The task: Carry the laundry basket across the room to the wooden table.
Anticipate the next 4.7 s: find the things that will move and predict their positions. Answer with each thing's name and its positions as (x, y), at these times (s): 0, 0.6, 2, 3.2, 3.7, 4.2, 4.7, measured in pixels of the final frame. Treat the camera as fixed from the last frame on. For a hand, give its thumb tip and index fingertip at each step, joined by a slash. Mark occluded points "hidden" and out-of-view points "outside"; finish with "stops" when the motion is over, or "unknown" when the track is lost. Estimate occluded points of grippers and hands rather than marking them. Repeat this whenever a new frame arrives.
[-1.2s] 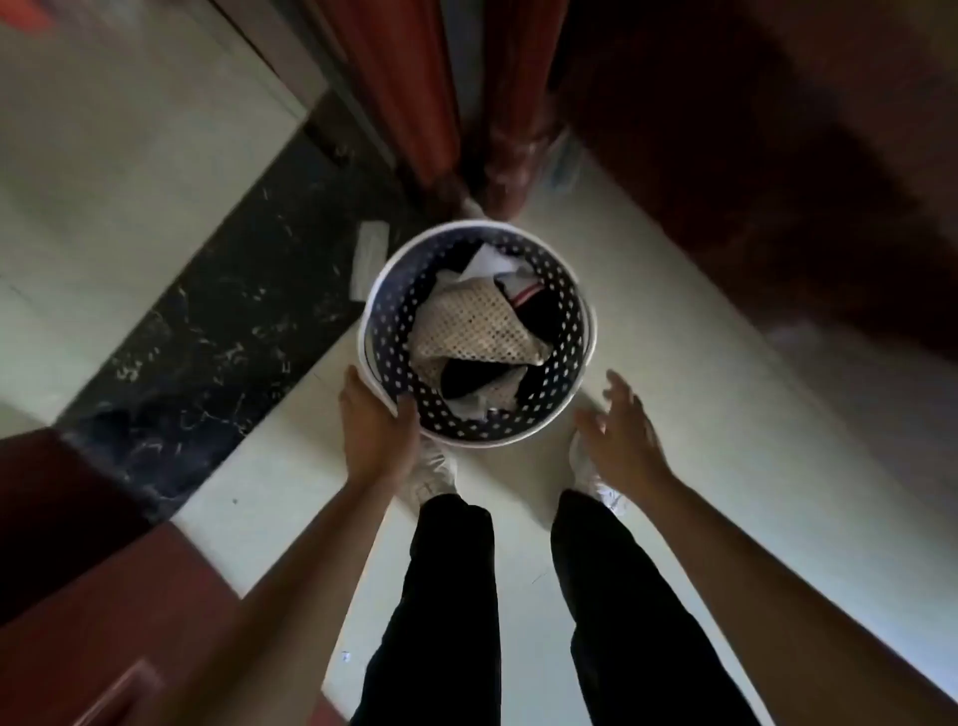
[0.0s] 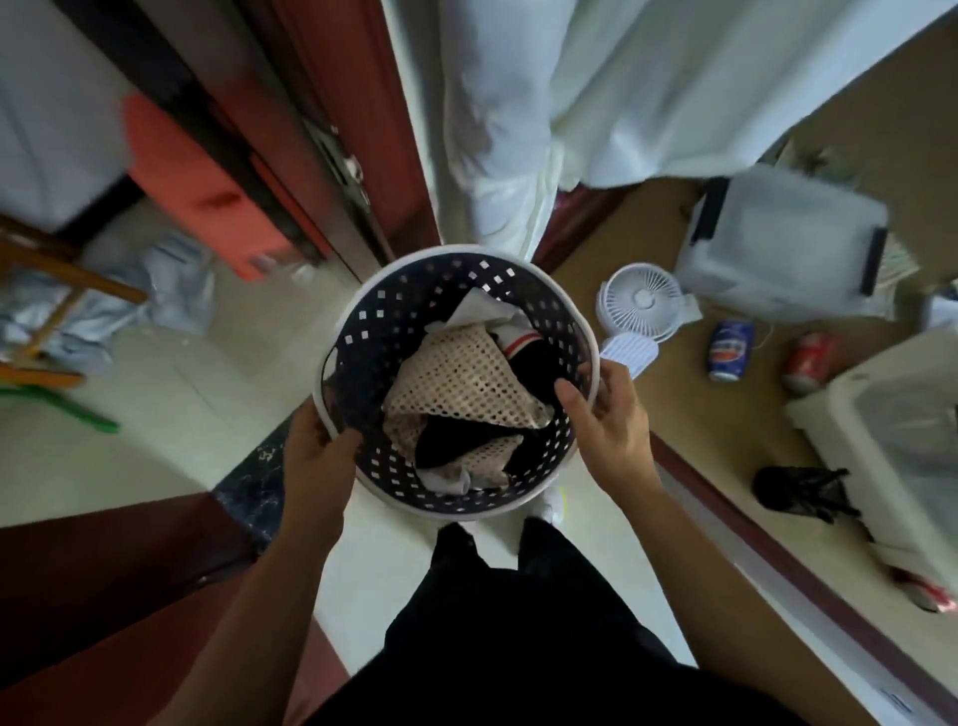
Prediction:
round perforated laundry basket with clothes: (458, 383) (507, 372) outside hidden hidden hidden hidden
left hand: (363, 441)/(358, 397) (374, 395)/(385, 325) outside unknown
right hand: (559, 382)/(577, 370) (642, 473)/(679, 424) outside unknown

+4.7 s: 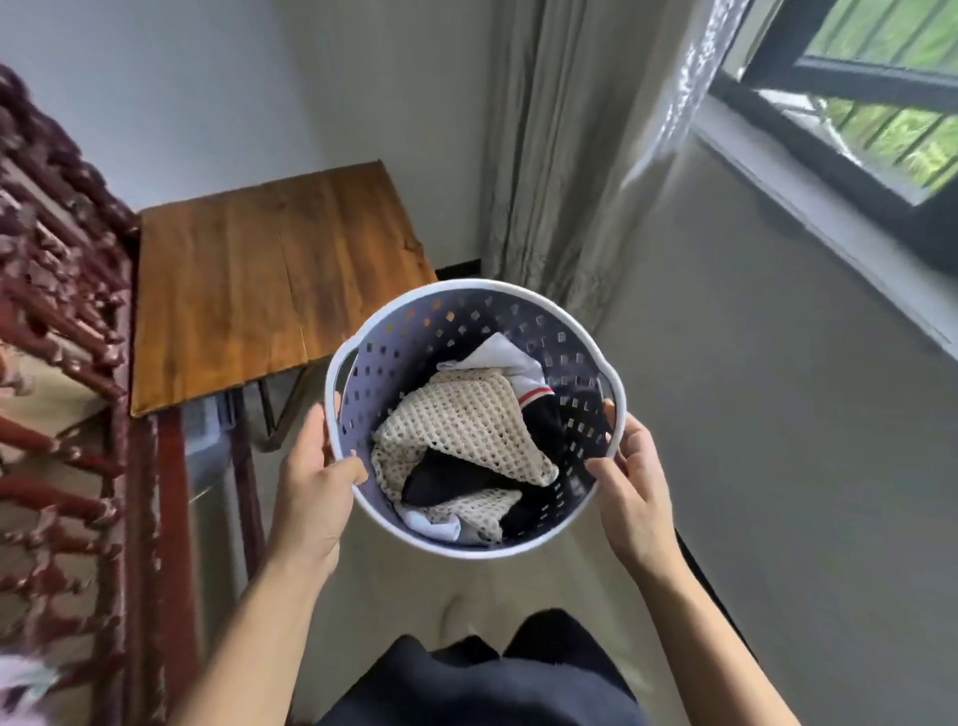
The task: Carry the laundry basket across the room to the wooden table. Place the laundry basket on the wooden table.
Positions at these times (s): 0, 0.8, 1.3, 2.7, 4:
round perforated laundry basket with clothes: (474, 419) (312, 190) (219, 166) (201, 178) (137, 146)
left hand: (361, 477)/(366, 401) (254, 251)/(231, 196) (159, 216)/(139, 163) (160, 199)/(149, 200) (134, 195)/(130, 205)
right hand: (594, 469)/(591, 414) (405, 199)/(389, 167) (295, 172)/(292, 151) (238, 211)/(262, 196) (184, 166)/(190, 145)

